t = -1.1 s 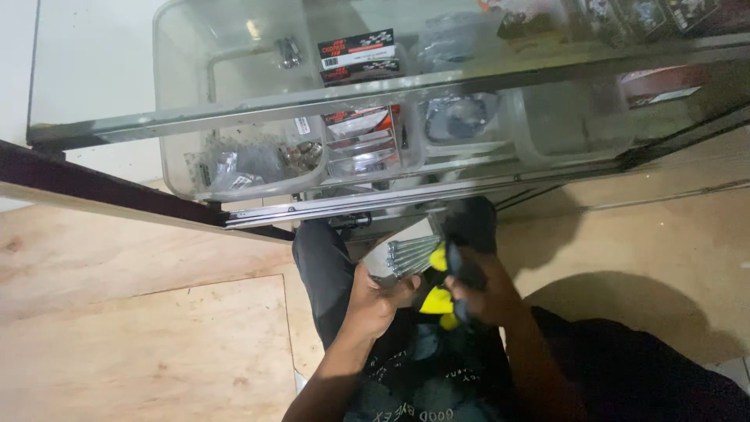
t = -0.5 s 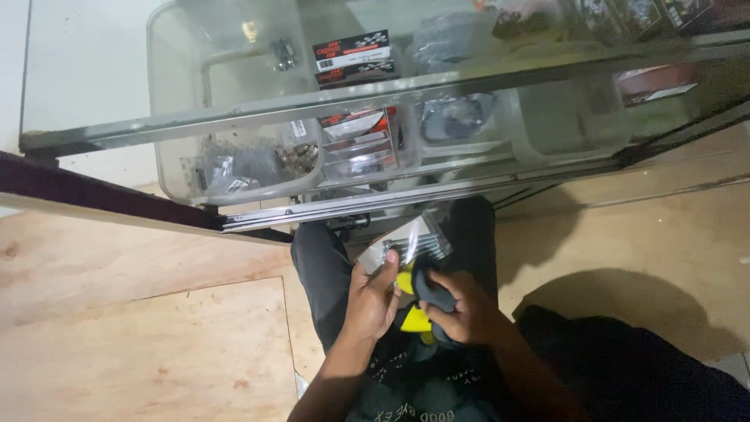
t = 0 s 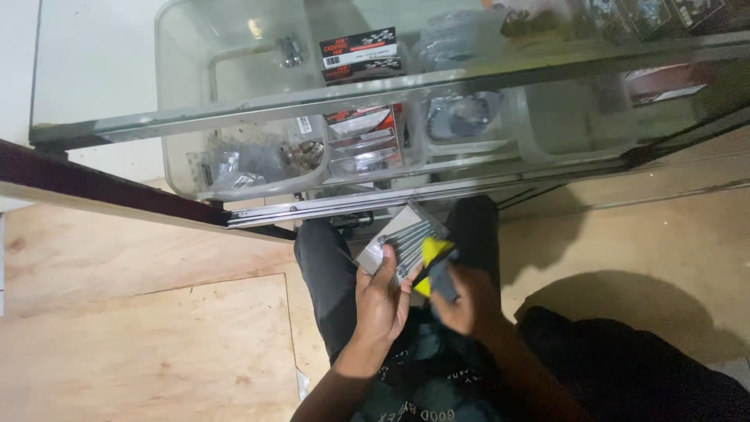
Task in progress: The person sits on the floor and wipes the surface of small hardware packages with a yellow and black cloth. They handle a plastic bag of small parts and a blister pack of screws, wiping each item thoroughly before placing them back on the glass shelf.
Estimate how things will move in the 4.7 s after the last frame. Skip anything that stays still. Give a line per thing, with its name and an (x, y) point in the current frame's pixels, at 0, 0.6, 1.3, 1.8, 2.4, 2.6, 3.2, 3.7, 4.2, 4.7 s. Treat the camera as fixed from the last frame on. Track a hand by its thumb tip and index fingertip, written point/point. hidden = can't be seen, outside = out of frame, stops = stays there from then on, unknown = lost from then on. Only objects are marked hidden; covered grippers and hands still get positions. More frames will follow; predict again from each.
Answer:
clear pack of long screws: (403, 246) (412, 241) (407, 243) (411, 243) (413, 240) (403, 238) (405, 240) (419, 244) (425, 260) (427, 271)
yellow and black cloth: (437, 270) (410, 288) (408, 291) (412, 275) (414, 272) (414, 279) (425, 295) (420, 296) (444, 267) (444, 279)
left hand: (384, 251)/(394, 242) (366, 249)/(407, 246) (367, 252)/(405, 245) (372, 254)/(406, 252) (376, 258)/(407, 259) (367, 254)/(402, 244) (359, 246)/(396, 240) (375, 247)/(414, 246) (389, 247)/(422, 254) (401, 245)/(431, 265)
right hand: (434, 297)/(432, 283) (416, 316)/(411, 287) (417, 324)/(410, 285) (418, 311)/(411, 271) (420, 309)/(416, 266) (419, 317)/(415, 273) (432, 337)/(424, 291) (430, 328)/(417, 288) (453, 313)/(439, 261) (467, 317)/(441, 275)

